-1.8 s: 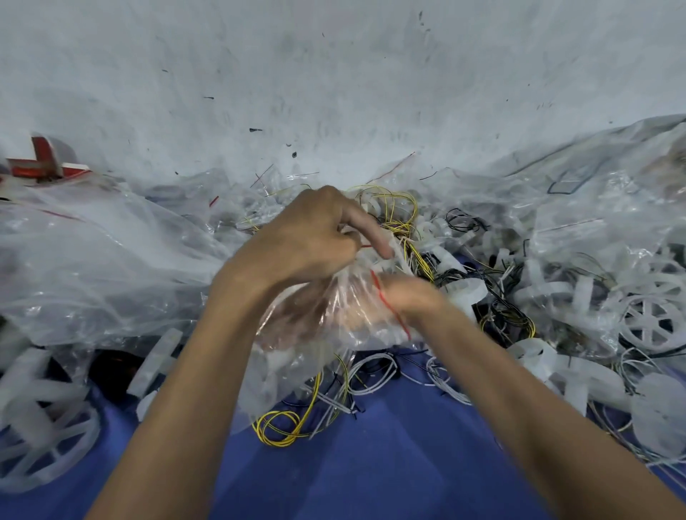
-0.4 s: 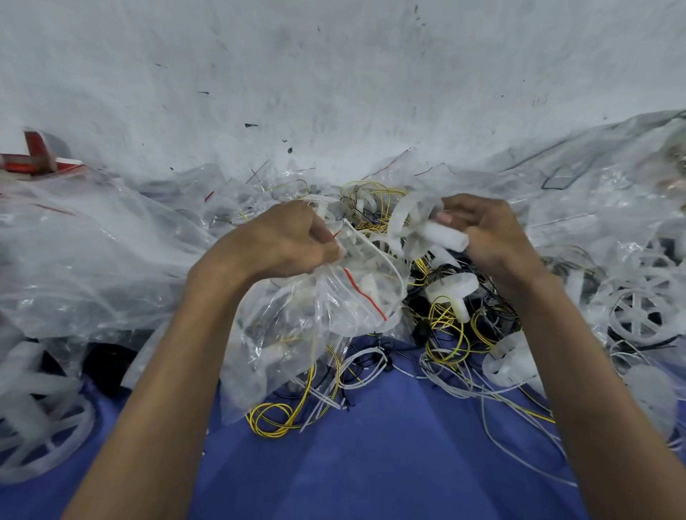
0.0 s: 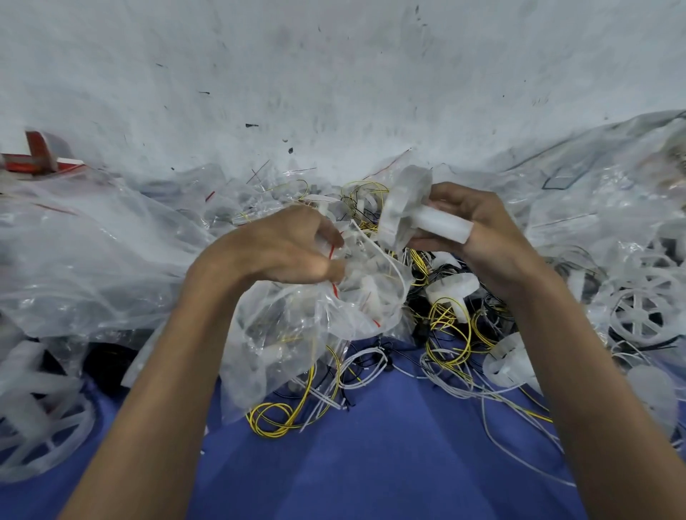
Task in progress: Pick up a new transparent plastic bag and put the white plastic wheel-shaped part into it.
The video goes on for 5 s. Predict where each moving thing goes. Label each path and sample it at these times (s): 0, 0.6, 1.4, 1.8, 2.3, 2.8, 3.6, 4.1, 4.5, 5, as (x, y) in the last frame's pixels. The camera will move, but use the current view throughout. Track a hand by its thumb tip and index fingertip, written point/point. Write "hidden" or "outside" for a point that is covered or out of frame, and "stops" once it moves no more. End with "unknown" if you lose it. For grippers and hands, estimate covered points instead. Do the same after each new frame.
transparent zip bag with red seal: (305, 319) (305, 320) (305, 308) (319, 297) (318, 307) (311, 287) (320, 274) (306, 290) (369, 323) (352, 271)
white plastic wheel part: (413, 212) (366, 258) (377, 239) (385, 229) (373, 245) (321, 265) (313, 303) (296, 341) (374, 378) (309, 352)
white plastic wheel part: (273, 354) (267, 354) (270, 353) (287, 347) (284, 351) (276, 347) (313, 346) (307, 390) (391, 407) (352, 382)
left hand: (342, 267)/(348, 243) (348, 254)/(358, 227) (323, 235)/(363, 229) (324, 231)/(376, 216) (373, 218)/(387, 202) (318, 181)/(347, 187) (295, 179)/(318, 192) (285, 156)/(273, 178) (344, 242)/(348, 270) (333, 172)/(310, 196)
right hand: (411, 216)/(402, 200) (376, 242)/(371, 234) (397, 256)/(395, 263) (398, 252)/(394, 252) (383, 251)/(391, 273) (338, 247)/(325, 250) (395, 188)/(396, 200) (399, 184)/(401, 202) (395, 195)/(402, 217) (454, 151)/(451, 190)

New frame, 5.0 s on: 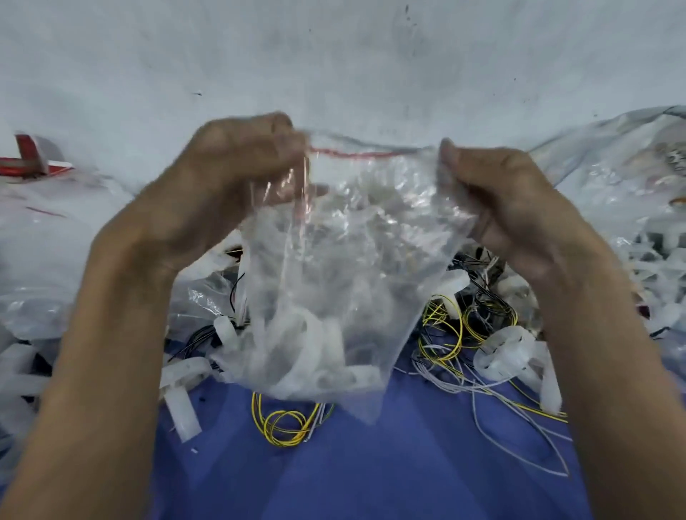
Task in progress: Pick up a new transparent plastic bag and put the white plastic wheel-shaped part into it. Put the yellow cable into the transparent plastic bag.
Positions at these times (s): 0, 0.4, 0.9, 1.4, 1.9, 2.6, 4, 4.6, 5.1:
transparent zip bag with red seal: (338, 268) (316, 313) (316, 317) (288, 308) (312, 320) (314, 336) (312, 344) (324, 341) (312, 323)
white plastic wheel part: (295, 348) (284, 384) (301, 390) (274, 386) (280, 383) (279, 385) stops
white plastic wheel part: (338, 377) (330, 415) (344, 403) (322, 390) (327, 397) (324, 400) (320, 412) stops
coiled yellow cable: (441, 330) (441, 330) (441, 330) (452, 350) (438, 310) (453, 218) (334, 285) (331, 328) (314, 341)
left hand: (315, 171)/(294, 195) (325, 202)/(290, 220) (282, 208)/(252, 227) (233, 211)/(204, 221) (296, 222)/(302, 224) (346, 240)/(344, 263) (371, 244)/(366, 256) (401, 219)/(382, 237) (325, 181)/(292, 220)
right hand: (436, 149)/(433, 187) (398, 206)/(410, 215) (401, 289)/(407, 270) (434, 331)/(432, 312) (438, 270)/(431, 276) (466, 179)/(458, 192) (355, 222)/(338, 215) (381, 230)/(371, 262) (396, 200)/(395, 201)

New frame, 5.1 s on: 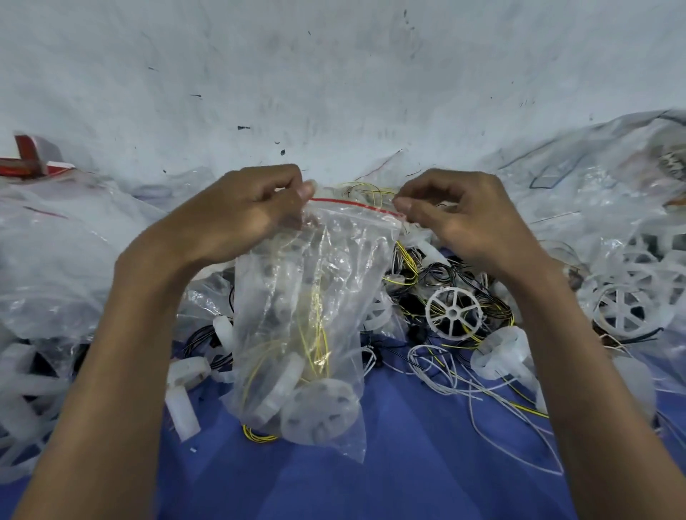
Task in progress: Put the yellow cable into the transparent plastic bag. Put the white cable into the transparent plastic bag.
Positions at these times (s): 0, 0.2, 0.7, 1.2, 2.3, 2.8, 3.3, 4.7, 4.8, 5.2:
transparent zip bag with red seal: (311, 322) (309, 326) (308, 330) (308, 329) (312, 330) (312, 331) (313, 333) (316, 344) (315, 343) (308, 349)
coiled white cable: (435, 370) (435, 370) (435, 370) (435, 370) (437, 369) (420, 328) (446, 269) (371, 148) (363, 155) (343, 222)
left hand: (324, 182)/(291, 221) (323, 181)/(270, 222) (328, 217)/(278, 238) (326, 217)/(284, 242) (330, 224)/(286, 248) (328, 223)/(289, 250) (331, 226)/(291, 250) (346, 306)/(342, 225) (354, 312)/(344, 220) (353, 307)/(348, 225)
right hand: (394, 201)/(393, 202) (394, 293)/(396, 289) (422, 315)/(418, 288) (445, 294)/(429, 285) (416, 360)/(410, 350) (413, 304)/(419, 297) (442, 237)/(431, 227) (407, 131)/(411, 112) (399, 138)/(398, 120) (381, 200)/(372, 192)

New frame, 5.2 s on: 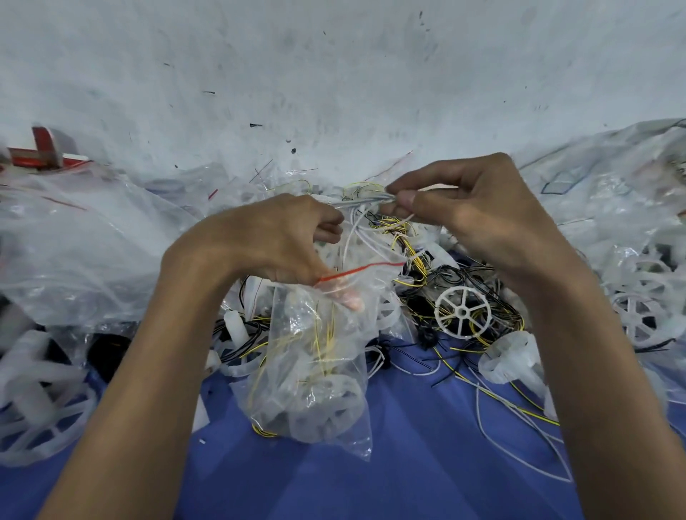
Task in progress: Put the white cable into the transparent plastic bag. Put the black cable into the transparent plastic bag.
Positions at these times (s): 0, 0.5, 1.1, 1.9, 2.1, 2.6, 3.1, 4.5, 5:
transparent zip bag with red seal: (319, 345) (324, 355) (321, 352) (323, 333) (325, 334) (327, 334) (331, 335) (341, 332) (255, 289)
white plastic wheel part: (281, 386) (283, 389) (289, 392) (291, 395) (291, 396) (292, 396) (297, 396) (301, 413) (267, 396)
white plastic wheel part: (326, 409) (329, 411) (332, 411) (338, 404) (338, 404) (338, 404) (340, 405) (355, 424) (295, 424)
coiled yellow cable: (319, 343) (326, 350) (324, 345) (312, 344) (313, 344) (314, 345) (319, 345) (322, 350) (228, 341)
coiled white cable: (362, 220) (388, 264) (359, 257) (314, 339) (315, 339) (316, 340) (320, 340) (327, 361) (321, 365)
small black cable coil: (428, 337) (428, 337) (428, 337) (426, 328) (424, 329) (424, 299) (428, 222) (400, 199) (339, 234)
left hand: (368, 306)/(361, 224) (401, 311)/(388, 252) (395, 315)/(380, 194) (364, 302)/(354, 230) (365, 304)/(364, 237) (365, 294)/(365, 237) (384, 310)/(376, 233) (360, 226)/(340, 246) (305, 105)/(296, 139)
right hand: (398, 200)/(389, 191) (388, 229)/(378, 229) (346, 223)/(355, 277) (417, 349)/(417, 330) (418, 345)/(415, 338) (426, 302)/(411, 300) (420, 250)/(413, 207) (407, 162)/(386, 204) (346, 201)/(347, 249)

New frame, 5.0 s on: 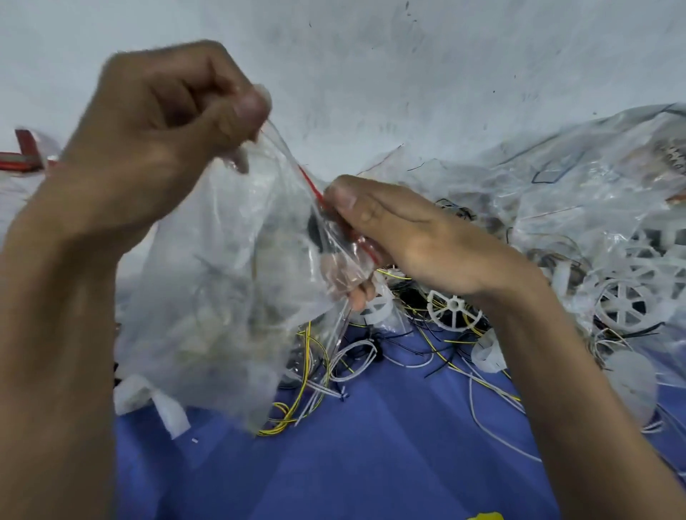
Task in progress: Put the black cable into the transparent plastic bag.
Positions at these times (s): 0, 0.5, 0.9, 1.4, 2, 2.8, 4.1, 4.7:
transparent zip bag with red seal: (236, 284) (295, 353) (292, 360) (295, 358) (282, 350) (300, 330) (305, 317) (352, 354)
white plastic wheel part: (254, 393) (226, 380) (228, 381) (229, 379) (222, 372) (258, 366) (257, 363) (272, 395)
white plastic wheel part: (283, 420) (231, 422) (234, 421) (234, 420) (231, 417) (264, 413) (276, 405) (305, 423)
coiled yellow cable: (209, 338) (281, 369) (284, 371) (286, 372) (274, 372) (288, 352) (291, 337) (315, 361)
coiled white cable: (310, 360) (306, 364) (309, 366) (309, 367) (310, 357) (312, 346) (317, 344) (333, 348)
small black cable coil: (325, 227) (370, 282) (377, 277) (371, 255) (310, 356) hidden hidden hidden
left hand: (278, 94)/(271, 130) (350, 257)/(345, 270) (333, 295)/(364, 315) (326, 285)/(310, 298) (325, 267)/(301, 272) (300, 232)/(287, 234) (302, 219)/(286, 214) (347, 269)/(352, 254)
right hand: (327, 193)/(331, 242) (345, 270)/(361, 294) (366, 299)/(360, 272) (359, 282)/(347, 247) (346, 271)/(321, 244) (377, 256)/(394, 265) (383, 238)/(382, 255) (402, 249)/(393, 258)

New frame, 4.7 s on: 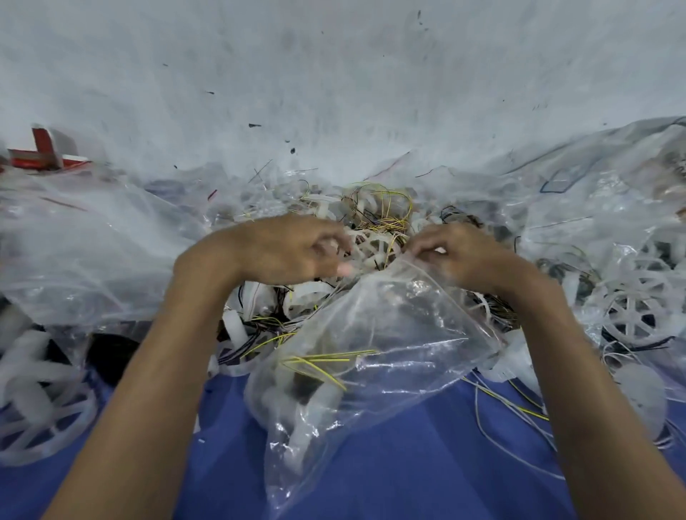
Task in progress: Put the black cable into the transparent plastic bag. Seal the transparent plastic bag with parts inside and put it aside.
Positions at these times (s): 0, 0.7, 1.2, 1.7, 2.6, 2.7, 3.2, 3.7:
transparent zip bag with red seal: (359, 359) (347, 358) (342, 348) (347, 355) (342, 337) (328, 337) (316, 338) (302, 328)
white plastic wheel part: (279, 397) (280, 403) (273, 392) (283, 388) (251, 379) (243, 379) (244, 384) (236, 394)
white plastic wheel part: (311, 427) (324, 439) (335, 433) (337, 436) (295, 434) (289, 434) (277, 425) (273, 433)
coiled yellow cable: (322, 365) (340, 389) (345, 386) (353, 389) (315, 388) (306, 390) (309, 381) (292, 381)
coiled white cable: (340, 352) (358, 358) (337, 359) (347, 361) (331, 369) (322, 371) (313, 359) (290, 370)
left hand: (357, 274)/(361, 259) (336, 319)/(315, 325) (341, 296)/(310, 302) (342, 299)/(321, 303) (280, 326)/(275, 305) (271, 337)/(276, 305) (371, 248)/(378, 217) (326, 210)/(306, 250)
right hand: (411, 256)/(401, 264) (401, 295)/(393, 297) (407, 293)/(398, 292) (416, 309)/(407, 310) (407, 276)/(412, 294) (403, 285)/(401, 291) (378, 268)/(367, 262) (428, 260)/(431, 264)

